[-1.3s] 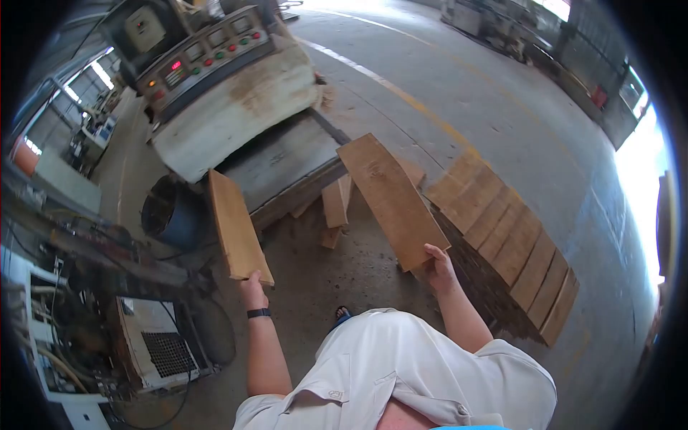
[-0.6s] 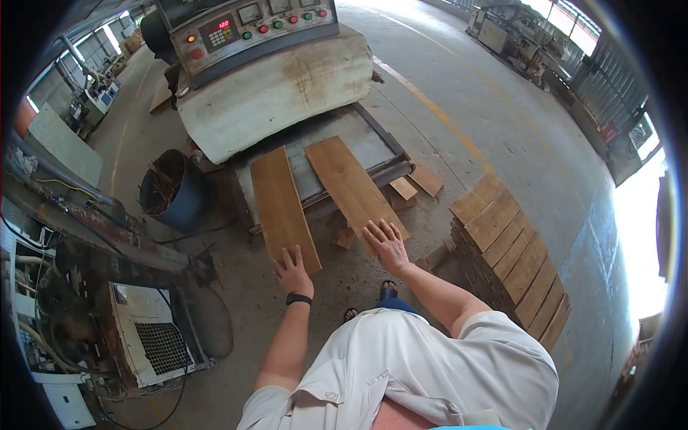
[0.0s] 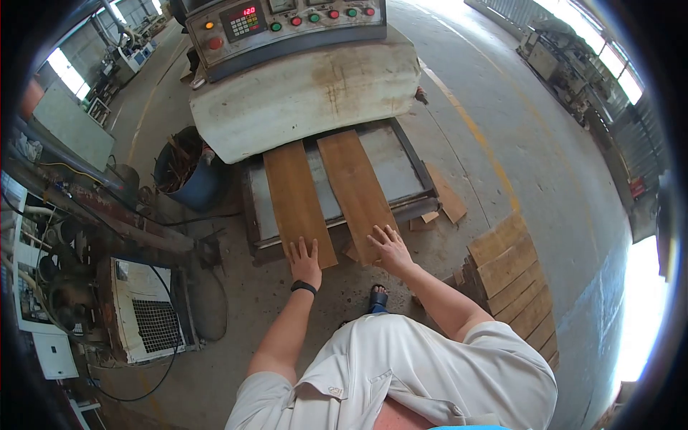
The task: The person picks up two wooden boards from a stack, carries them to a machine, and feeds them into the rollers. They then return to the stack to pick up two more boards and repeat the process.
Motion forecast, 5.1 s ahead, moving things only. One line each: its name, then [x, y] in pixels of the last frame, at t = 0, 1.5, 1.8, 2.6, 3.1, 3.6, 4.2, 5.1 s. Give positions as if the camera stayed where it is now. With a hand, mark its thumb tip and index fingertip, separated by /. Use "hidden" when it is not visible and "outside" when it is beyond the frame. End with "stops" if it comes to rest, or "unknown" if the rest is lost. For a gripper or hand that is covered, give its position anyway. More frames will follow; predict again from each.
narrow wooden board: [298, 204] [279, 148] [278, 145] [295, 145] hidden hidden hidden hidden
flat wooden board: [358, 196] [326, 136] [325, 136] [337, 133] hidden hidden hidden hidden
left hand: [316, 266]/[313, 239] [302, 184]/[293, 161] [302, 179]/[293, 160] [370, 250]/[376, 241] [345, 296]/[345, 289] [388, 334]/[391, 326] [474, 315]/[473, 310] [473, 351]/[470, 344]
right hand: [377, 262]/[370, 236] [340, 172]/[334, 151] [334, 166]/[332, 148] [400, 315]/[404, 313] [375, 408]/[379, 408] [374, 422]/[374, 422] [449, 409]/[448, 409] [501, 384]/[500, 383]

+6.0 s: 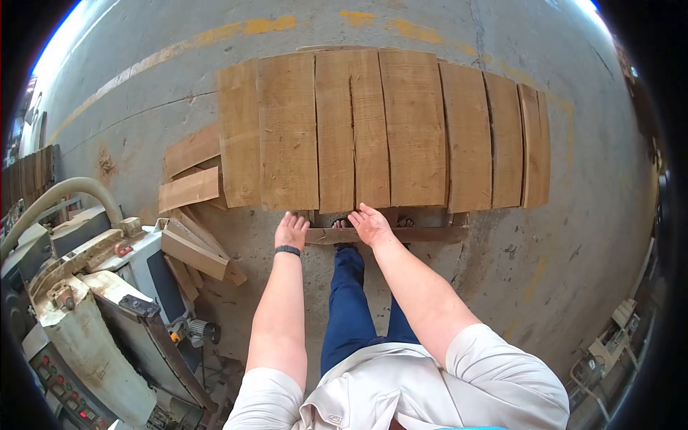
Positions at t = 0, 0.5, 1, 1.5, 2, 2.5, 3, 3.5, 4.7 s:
wavy-edged wooden board: [288, 131] [277, 135] [272, 143] [297, 252] [263, 398] outside outside [181, 415] [151, 393]
wooden board with a long split: [353, 129] [353, 131] [378, 145] [401, 250] [387, 317] [221, 389] [192, 387] [164, 361] [138, 355]
left hand: [286, 211]/[291, 214] [268, 209]/[278, 204] [275, 233]/[270, 222] [310, 320]/[306, 309] outside/[288, 420] outside outside [220, 422]/[206, 420] [174, 396]/[161, 391]
right hand: [361, 203]/[357, 207] [368, 198]/[361, 198] [414, 232]/[418, 214] [432, 322]/[434, 305] [441, 381]/[438, 365] outside [224, 424]/[220, 417] [193, 390]/[195, 382] [156, 373]/[144, 370]

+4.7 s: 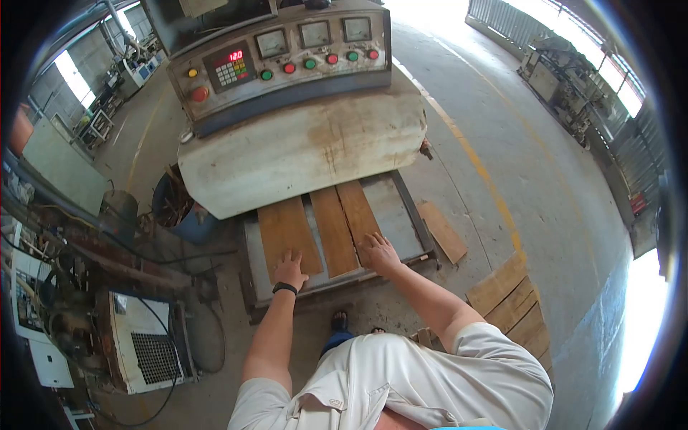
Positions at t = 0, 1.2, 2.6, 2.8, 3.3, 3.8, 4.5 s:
wavy-edged wooden board: [288, 233] [278, 214] [337, 242] [337, 242] hidden hidden hidden
wooden board with a long split: [346, 224] [334, 205] [352, 201] [352, 201] [352, 201] hidden hidden
left hand: [307, 279]/[300, 253] [295, 234]/[287, 215] [388, 388]/[394, 381] [392, 390]/[397, 383] [434, 375]/[434, 370] [501, 384]/[495, 377] [501, 379]/[501, 366]
right hand: [367, 265]/[360, 243] [346, 215]/[344, 198] outside outside outside [487, 429]/[485, 428] [504, 403]/[501, 405]

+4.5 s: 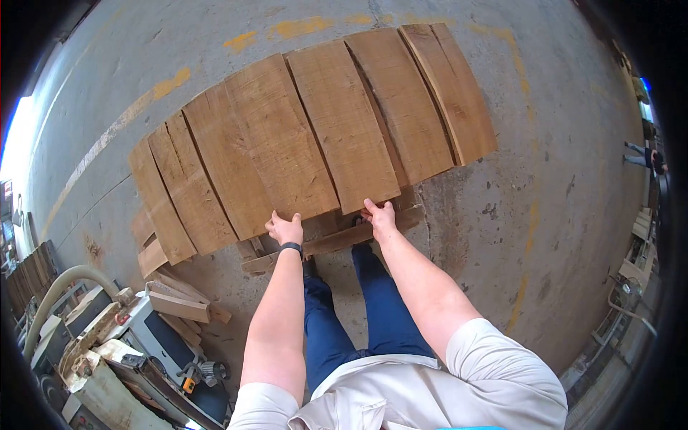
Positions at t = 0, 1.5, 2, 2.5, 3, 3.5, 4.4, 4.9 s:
wide rough-sawn wooden board: [282, 140] [219, 335] outside outside outside outside outside outside
plain wooden board: [344, 127] [370, 325] [260, 396] [172, 425] [166, 427] [161, 419] [147, 407] [146, 407]
left hand: [297, 215]/[272, 213] [212, 367]/[214, 358] outside outside outside outside outside/[176, 429] [176, 428]/[169, 426]
right hand: [366, 200]/[373, 199] [384, 366]/[392, 346] [334, 429]/[328, 413] outside outside [189, 426]/[177, 426] [157, 413]/[151, 410] [154, 411]/[148, 411]

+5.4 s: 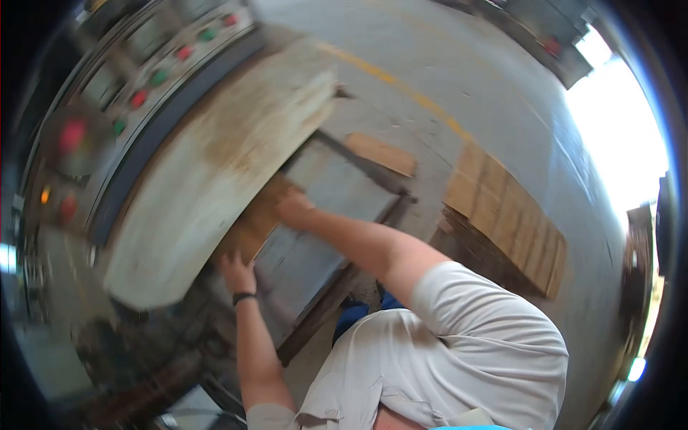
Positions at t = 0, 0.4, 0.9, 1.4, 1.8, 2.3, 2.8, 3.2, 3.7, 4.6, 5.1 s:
wide wooden board with cracked end: [558, 269] [558, 269] [558, 269] [558, 269] [558, 269] [558, 269] [558, 269] [558, 266] [560, 267] [560, 275] [571, 289]
left hand: [251, 263]/[236, 249] [312, 269]/[305, 253] [456, 300]/[462, 289] [440, 317]/[438, 309] [469, 297]/[466, 293] [533, 267]/[529, 262] [534, 284]/[528, 280] [543, 281]/[535, 273] [542, 278]/[535, 270] [539, 266]/[535, 265] [552, 258]/[550, 257]
right hand: [287, 221]/[285, 213] [391, 258]/[388, 250] [448, 372]/[449, 369] [465, 387]/[465, 387] [479, 374]/[477, 373] [527, 336]/[526, 335] [552, 305]/[553, 306] [554, 293]/[557, 294] [553, 293]/[555, 294] [548, 300]/[549, 303] [560, 309]/[558, 307]

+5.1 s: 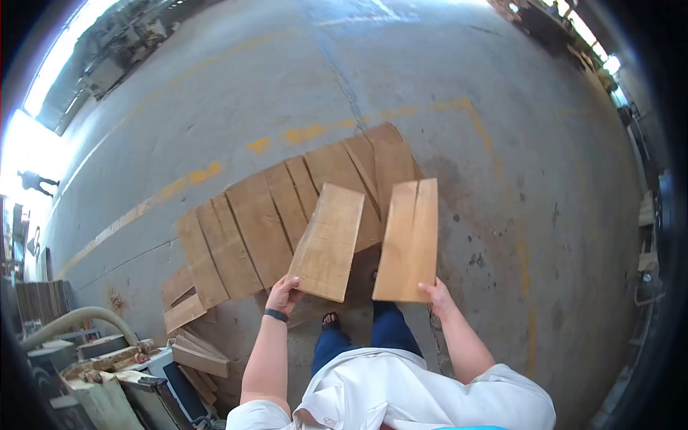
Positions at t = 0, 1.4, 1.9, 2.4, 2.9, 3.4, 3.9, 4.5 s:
smooth brown wooden board: [327, 242] outside outside outside outside outside outside outside
wide wooden board with cracked end: [410, 240] [215, 420] outside [181, 429] outside outside [157, 429] [155, 425]
left hand: [296, 279]/[300, 273] outside outside outside outside outside outside outside
right hand: [419, 285]/[419, 275] outside outside outside/[191, 429] outside outside outside outside

